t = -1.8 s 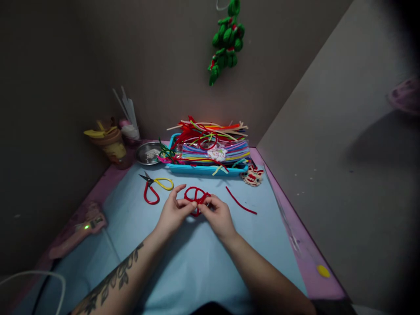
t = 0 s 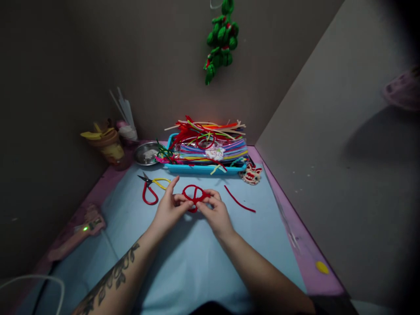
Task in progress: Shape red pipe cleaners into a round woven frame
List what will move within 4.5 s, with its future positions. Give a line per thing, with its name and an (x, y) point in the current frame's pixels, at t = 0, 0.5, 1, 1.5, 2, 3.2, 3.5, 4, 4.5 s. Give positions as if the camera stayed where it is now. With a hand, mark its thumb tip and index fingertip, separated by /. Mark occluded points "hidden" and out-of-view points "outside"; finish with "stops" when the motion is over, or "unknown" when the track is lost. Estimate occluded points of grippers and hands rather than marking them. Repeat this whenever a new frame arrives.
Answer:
round red pipe cleaner frame: (194, 198) (202, 191) (190, 192) (195, 199) (195, 200) (187, 193) (192, 198) (188, 197) (190, 200)

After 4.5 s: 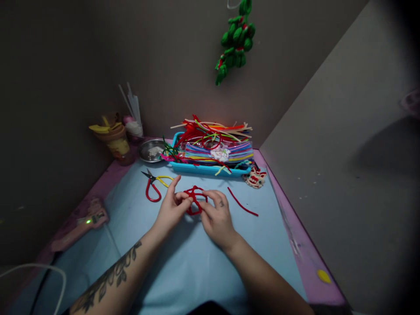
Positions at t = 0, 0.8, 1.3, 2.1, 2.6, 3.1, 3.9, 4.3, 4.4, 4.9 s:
round red pipe cleaner frame: (195, 199) (195, 195) (203, 191) (202, 195) (202, 196) (199, 193) (201, 198) (203, 200) (203, 200) (198, 192)
left hand: (193, 197)/(180, 177) (193, 196)/(180, 177) (202, 203)/(198, 194) (201, 203)/(201, 208) (200, 203)/(198, 210) (198, 201)/(198, 208) (200, 203)/(196, 211) (201, 203)/(198, 210) (202, 204)/(199, 211) (198, 200)/(197, 206)
right hand: (205, 209)/(196, 205) (206, 205)/(205, 203) (214, 198)/(211, 199) (210, 201)/(206, 203) (208, 202)/(208, 203) (211, 201)/(208, 201) (209, 201)/(206, 200) (212, 204)/(205, 206) (212, 205)/(205, 208) (211, 202)/(207, 202)

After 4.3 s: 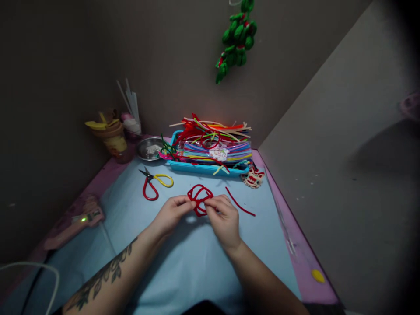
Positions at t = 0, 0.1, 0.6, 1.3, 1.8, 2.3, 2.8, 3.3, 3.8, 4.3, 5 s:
round red pipe cleaner frame: (200, 199) (200, 200) (195, 192) (198, 192) (200, 195) (201, 196) (201, 198) (202, 199) (199, 193) (193, 188) (201, 194)
right hand: (210, 203)/(202, 206) (210, 204)/(202, 207) (208, 202)/(204, 201) (206, 204)/(201, 201) (204, 204)/(201, 203) (205, 202)/(202, 201) (207, 208)/(199, 207) (207, 210)/(199, 209) (206, 205)/(202, 210) (204, 199)/(205, 196) (202, 201)/(201, 201)

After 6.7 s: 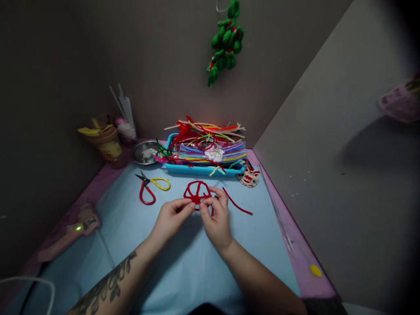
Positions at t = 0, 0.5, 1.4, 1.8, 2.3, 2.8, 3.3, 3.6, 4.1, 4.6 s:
round red pipe cleaner frame: (198, 195) (197, 196) (195, 192) (196, 192) (197, 192) (197, 190) (197, 192) (196, 192) (187, 192) (193, 196)
left hand: (196, 205)/(197, 206) (196, 206)/(196, 212) (195, 202)/(194, 209) (196, 205)/(196, 211) (196, 207)/(198, 212) (196, 204)/(197, 210) (196, 202)/(194, 204) (195, 199)/(192, 207) (186, 194)/(185, 200) (192, 199)/(192, 204)
right hand: (204, 204)/(202, 207) (204, 201)/(201, 203) (199, 201)/(197, 209) (198, 202)/(197, 204) (200, 200)/(198, 203) (201, 199)/(201, 201) (203, 198)/(203, 202) (200, 201)/(198, 205) (214, 199)/(209, 195) (200, 202)/(194, 202)

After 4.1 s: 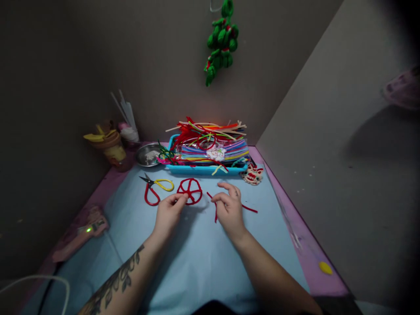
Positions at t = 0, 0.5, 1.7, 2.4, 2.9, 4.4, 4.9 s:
round red pipe cleaner frame: (190, 192) (197, 196) (195, 189) (198, 191) (197, 192) (196, 192) (194, 202)
left hand: (189, 194)/(188, 200) (195, 199)/(196, 203) (195, 198)/(195, 202) (198, 202)/(199, 205) (196, 201)/(197, 202) (196, 200)/(196, 192) (190, 199)/(191, 194)
right hand: (217, 198)/(212, 194) (203, 202)/(197, 201) (201, 200)/(197, 197) (203, 200)/(203, 208) (206, 197)/(202, 199) (201, 200)/(200, 200) (201, 208)/(201, 207)

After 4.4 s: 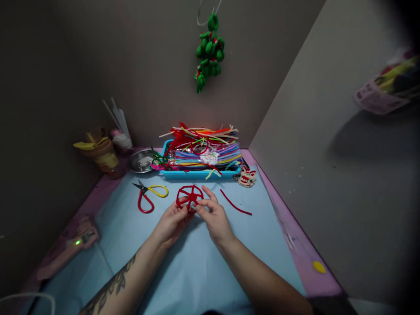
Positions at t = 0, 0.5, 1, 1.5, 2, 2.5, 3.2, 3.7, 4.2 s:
round red pipe cleaner frame: (190, 198) (188, 208) (190, 203) (191, 199) (190, 207) (191, 206) (192, 205) (194, 212) (192, 205)
left hand: (190, 207)/(190, 198) (184, 206)/(185, 200) (182, 207)/(175, 194) (192, 208)/(182, 195) (190, 209)/(183, 195) (192, 209)/(182, 193) (183, 202)/(178, 197) (189, 209)/(189, 203) (189, 207)/(185, 192)

